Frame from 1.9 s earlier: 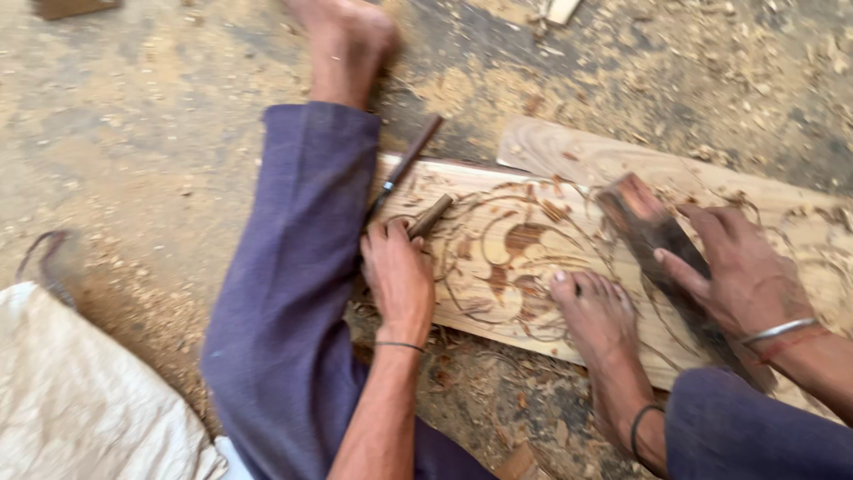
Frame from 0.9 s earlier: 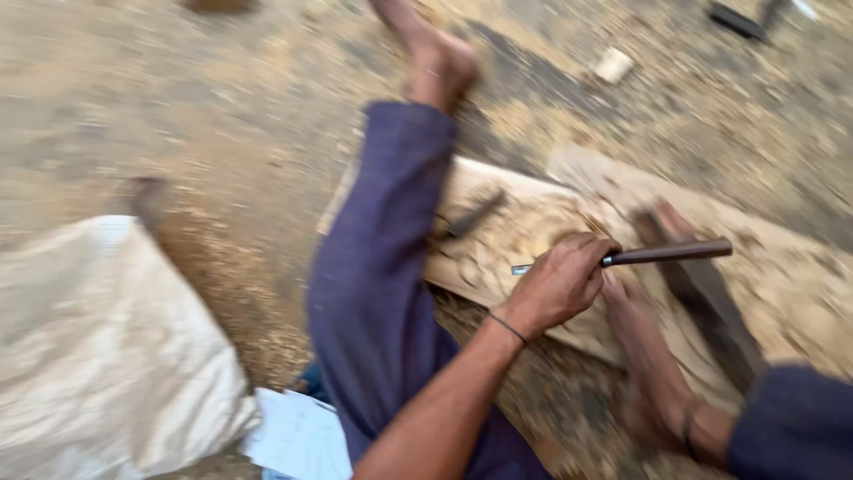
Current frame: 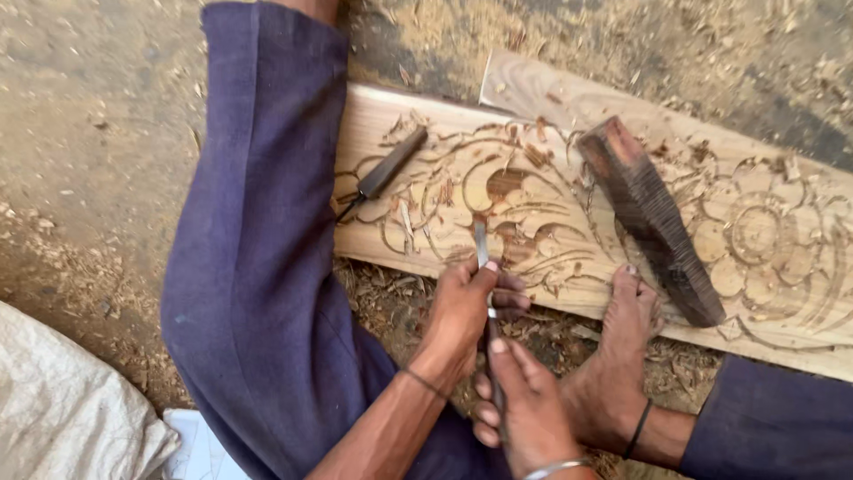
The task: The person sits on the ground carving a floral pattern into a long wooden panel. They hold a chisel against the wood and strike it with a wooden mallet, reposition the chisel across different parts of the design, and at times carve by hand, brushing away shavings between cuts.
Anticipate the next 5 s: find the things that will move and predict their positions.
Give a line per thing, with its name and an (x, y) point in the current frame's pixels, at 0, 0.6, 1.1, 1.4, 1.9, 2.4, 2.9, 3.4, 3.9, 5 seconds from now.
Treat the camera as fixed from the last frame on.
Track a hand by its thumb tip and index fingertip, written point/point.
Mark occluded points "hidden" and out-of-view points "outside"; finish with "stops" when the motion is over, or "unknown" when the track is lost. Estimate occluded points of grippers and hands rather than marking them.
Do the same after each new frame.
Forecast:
long flat chisel with slim dark handle: (490, 309) (499, 309) (501, 304) (502, 298) (502, 302) (498, 300) (513, 285) (505, 307) (503, 303) (512, 291)
left hand: (486, 268)/(501, 266) (485, 266)/(504, 276) (488, 259)/(504, 270) (492, 252)/(508, 258) (491, 253)/(506, 258) (487, 247)/(504, 253) (505, 240)/(517, 235) (495, 258)/(514, 259) (496, 253)/(513, 258) (480, 243)/(504, 249)
right hand: (499, 344)/(491, 362) (499, 339)/(497, 316) (501, 333)/(497, 311) (505, 327)/(502, 307) (505, 328)/(502, 303) (500, 322)/(499, 293) (524, 312)/(516, 274) (511, 323)/(505, 298) (508, 322)/(506, 291) (522, 325)/(517, 286)

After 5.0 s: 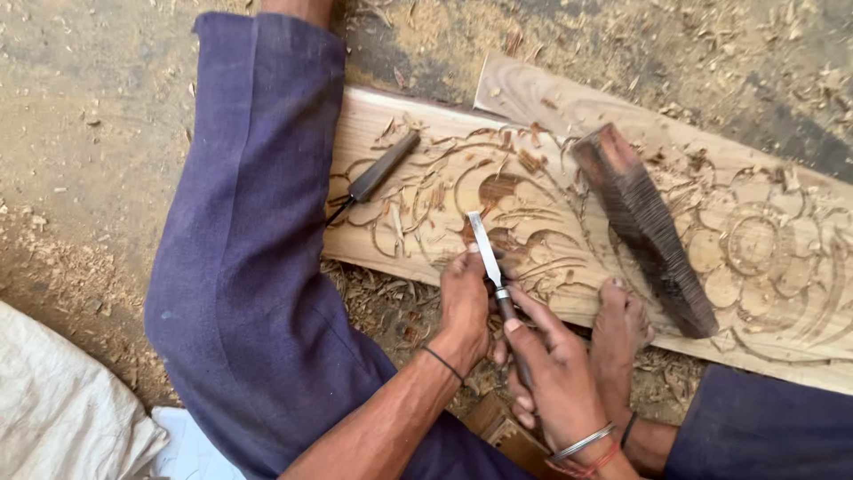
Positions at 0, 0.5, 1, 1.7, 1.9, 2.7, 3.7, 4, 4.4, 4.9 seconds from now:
long flat chisel with slim dark handle: (503, 296) (563, 273) (594, 299) (570, 243) (552, 223) (572, 257) (583, 239) (572, 237) stops
left hand: (476, 246)/(499, 252) (520, 273)/(522, 234) (547, 264)/(556, 272) (528, 224)/(550, 233) (519, 215)/(544, 219) (526, 229)/(550, 235) (538, 210)/(557, 218) (529, 210)/(550, 215) stops
right hand: (513, 330)/(511, 290) (569, 304)/(568, 271) (630, 358)/(615, 312) (598, 256)/(599, 277) (578, 225)/(576, 246) (607, 283)/(590, 269) (624, 280)/(598, 244) (622, 284)/(578, 235) (626, 293)/(578, 238) (634, 290)/(583, 240)

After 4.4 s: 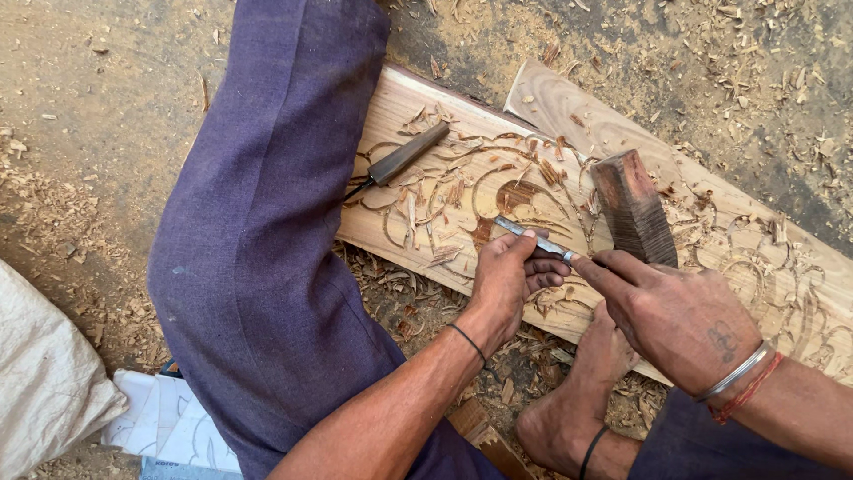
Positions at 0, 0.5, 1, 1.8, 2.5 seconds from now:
long flat chisel with slim dark handle: (569, 257) (567, 257) (563, 253) (561, 231) (577, 252)
left hand: (529, 223)/(550, 230) (527, 228)/(548, 232) (530, 224)/(544, 230) (525, 201)/(544, 212) (540, 209)/(558, 226)
right hand: (616, 318)/(577, 257) (625, 316)/(582, 261) (582, 300)/(578, 265) (555, 213)/(578, 216) (611, 300)/(592, 277)

